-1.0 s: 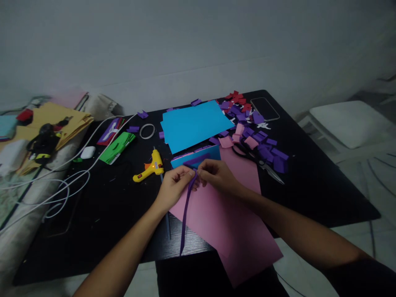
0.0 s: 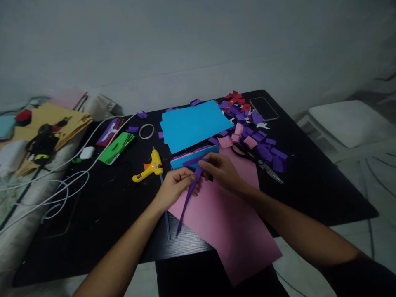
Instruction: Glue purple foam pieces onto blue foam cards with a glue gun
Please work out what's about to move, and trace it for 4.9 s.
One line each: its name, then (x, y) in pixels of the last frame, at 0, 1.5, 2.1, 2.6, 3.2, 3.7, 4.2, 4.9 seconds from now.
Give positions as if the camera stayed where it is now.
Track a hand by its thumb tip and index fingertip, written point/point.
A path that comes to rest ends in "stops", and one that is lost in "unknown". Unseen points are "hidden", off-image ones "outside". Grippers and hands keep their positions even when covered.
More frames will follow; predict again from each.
long purple foam strip: (187, 196) (196, 199) (202, 208) (206, 205) (209, 207) (210, 208) (214, 207) (215, 207)
left hand: (200, 176)/(196, 183) (190, 166)/(182, 179) (201, 179)/(188, 187) (198, 177)/(188, 185) (198, 178)/(191, 183) (194, 176)/(194, 172) (195, 177)/(194, 174) (195, 178)/(196, 175)
right hand: (197, 161)/(203, 167) (192, 169)/(190, 163) (192, 173)/(195, 176) (192, 172)/(194, 174) (193, 174)/(195, 176) stops

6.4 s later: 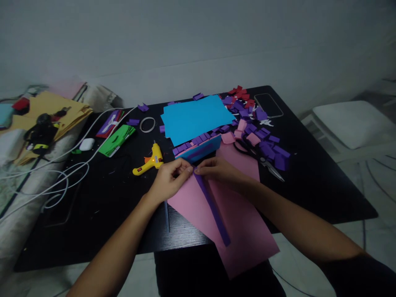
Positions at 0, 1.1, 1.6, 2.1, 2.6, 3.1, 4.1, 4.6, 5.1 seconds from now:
long purple foam strip: (212, 205) (209, 206) (211, 200) (208, 197) (206, 190) (204, 183) (200, 180) (196, 177) (192, 172)
left hand: (192, 168)/(191, 173) (193, 167)/(191, 173) (191, 166)/(189, 171) (195, 166)/(189, 172) (190, 162)/(186, 169) (194, 166)/(187, 161) (193, 164)/(190, 171) (191, 163)/(186, 172) (190, 162)/(185, 169)

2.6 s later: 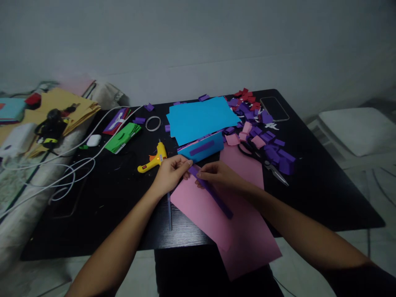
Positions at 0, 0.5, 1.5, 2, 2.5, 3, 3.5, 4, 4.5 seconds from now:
long purple foam strip: (210, 191) (208, 183) (204, 180) (200, 177) (196, 172) (196, 174) (195, 172) (194, 170) (192, 167)
left hand: (195, 161)/(190, 168) (199, 165)/(192, 161) (197, 164)/(194, 171) (195, 163)/(190, 171) (194, 162)/(189, 169) (197, 165)/(192, 173) (197, 165)/(193, 174) (198, 166)/(194, 175) (196, 163)/(192, 172)

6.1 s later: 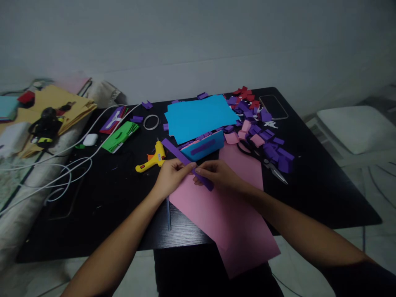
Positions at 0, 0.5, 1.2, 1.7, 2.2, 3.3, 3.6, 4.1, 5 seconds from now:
long purple foam strip: (187, 163) (185, 161) (178, 156) (175, 155) (184, 160) (194, 170) (197, 174) stops
left hand: (196, 164)/(192, 172) (195, 161)/(191, 170) (189, 157)/(187, 163) (187, 156)/(186, 163) (189, 157)/(189, 162) (179, 149)/(181, 152) (181, 150)/(187, 155) (181, 150)/(186, 156) (198, 162)/(188, 173)
right hand: (192, 170)/(196, 176) (194, 168)/(197, 175) (197, 170)/(200, 175) (206, 163)/(210, 168) (195, 169)/(200, 172) (195, 173)/(197, 175) (195, 172)/(198, 178) (195, 173)/(198, 179) (195, 168)/(198, 173)

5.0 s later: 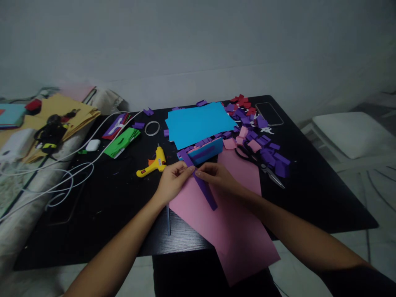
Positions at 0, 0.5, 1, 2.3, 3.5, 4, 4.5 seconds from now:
long purple foam strip: (198, 177) (190, 170) (182, 162) (184, 160) (163, 163) (163, 179) (178, 161)
blue card assembly with purple pieces: (204, 150) (204, 150) (204, 150) (203, 149) (214, 160) (207, 162) (209, 158)
left hand: (197, 167)/(188, 177) (186, 159)/(184, 167) (189, 162)/(188, 166) (189, 160)/(192, 162) (183, 159)/(175, 158) (192, 174)/(188, 166) (187, 167)/(190, 162)
right hand: (195, 173)/(198, 178) (194, 176)/(199, 180) (195, 170)/(198, 174) (206, 157)/(212, 151) (212, 155)/(207, 157) (210, 160)/(202, 156) (211, 158)/(206, 152)

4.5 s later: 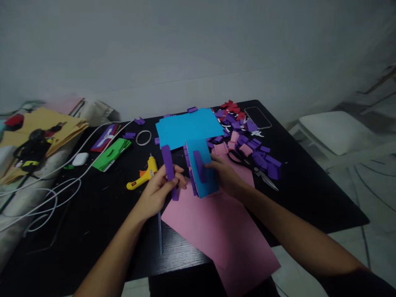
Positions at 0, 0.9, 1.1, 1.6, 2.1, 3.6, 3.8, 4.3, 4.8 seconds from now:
long purple foam strip: (170, 172) (187, 173) (185, 173) (184, 176) (185, 178) stops
blue card assembly with purple pieces: (201, 167) (198, 166) (196, 167) (192, 171) (191, 172) stops
left hand: (180, 177)/(182, 172) (185, 175)/(183, 188) (184, 175)/(183, 184) (183, 176)/(182, 185) (186, 178)/(184, 186) (189, 182)/(180, 188) (187, 180)/(182, 187) (184, 179)/(183, 186) (187, 179)/(183, 188)
right hand: (204, 166)/(199, 160) (201, 165)/(195, 158) (200, 167)/(194, 159) (198, 171)/(190, 164) (195, 176)/(189, 166) (194, 177)/(190, 170) (195, 175)/(192, 168) (196, 174)/(193, 166) (195, 177)/(192, 168)

